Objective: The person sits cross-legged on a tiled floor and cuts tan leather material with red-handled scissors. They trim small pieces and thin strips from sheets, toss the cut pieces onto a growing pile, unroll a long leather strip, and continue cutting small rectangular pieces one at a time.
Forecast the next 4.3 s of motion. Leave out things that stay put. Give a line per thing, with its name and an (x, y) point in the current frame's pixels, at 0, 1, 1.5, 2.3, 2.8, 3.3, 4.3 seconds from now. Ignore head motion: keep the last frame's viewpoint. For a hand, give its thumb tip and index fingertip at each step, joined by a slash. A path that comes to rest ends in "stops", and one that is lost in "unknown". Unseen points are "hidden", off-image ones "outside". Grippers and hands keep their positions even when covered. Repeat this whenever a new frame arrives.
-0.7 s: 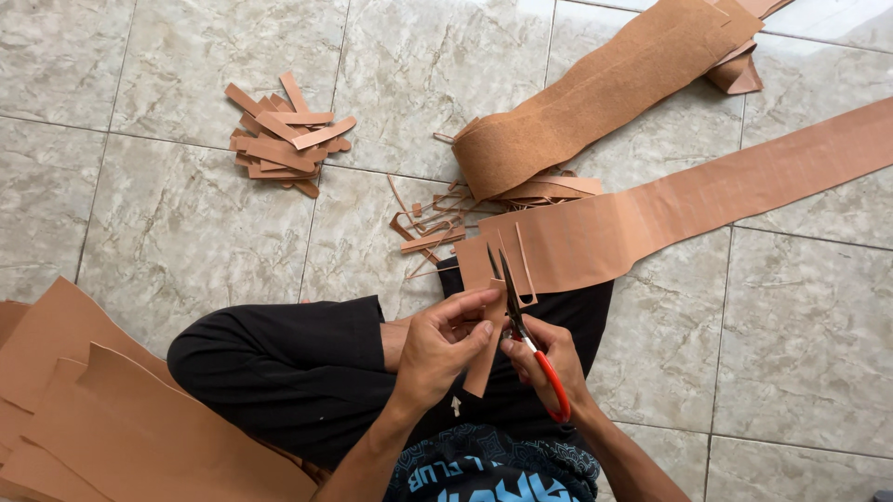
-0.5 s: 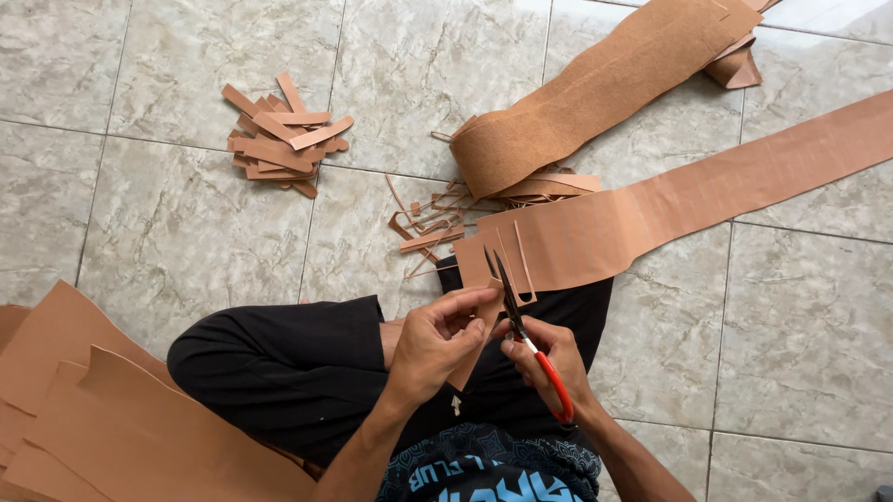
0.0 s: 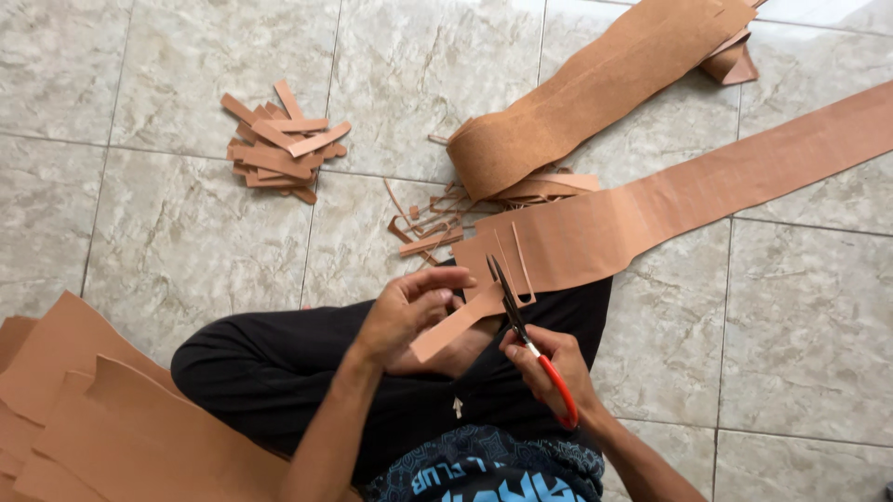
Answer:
red-handled scissors: (525, 337) (510, 331) (513, 333) (513, 340) (569, 330) (512, 358) (503, 340)
small narrow leather strip: (458, 323) (438, 298) (436, 269) (447, 253) (296, 200) stops
rectangular tan leather piece: (484, 265) (484, 265) (484, 265) (484, 265) (484, 265) (440, 228) (455, 241)
left hand: (460, 309)/(474, 279) (478, 299)/(460, 268) (473, 292)/(452, 262) (462, 292)/(452, 260) (410, 254)/(400, 253) (432, 261)/(420, 238) (450, 281)/(436, 247)
right hand: (510, 348)/(505, 354) (493, 332)/(480, 326) (494, 337)/(487, 337) (494, 342)/(494, 354) (553, 327)/(540, 324) (503, 362)/(499, 371) (482, 344)/(489, 352)

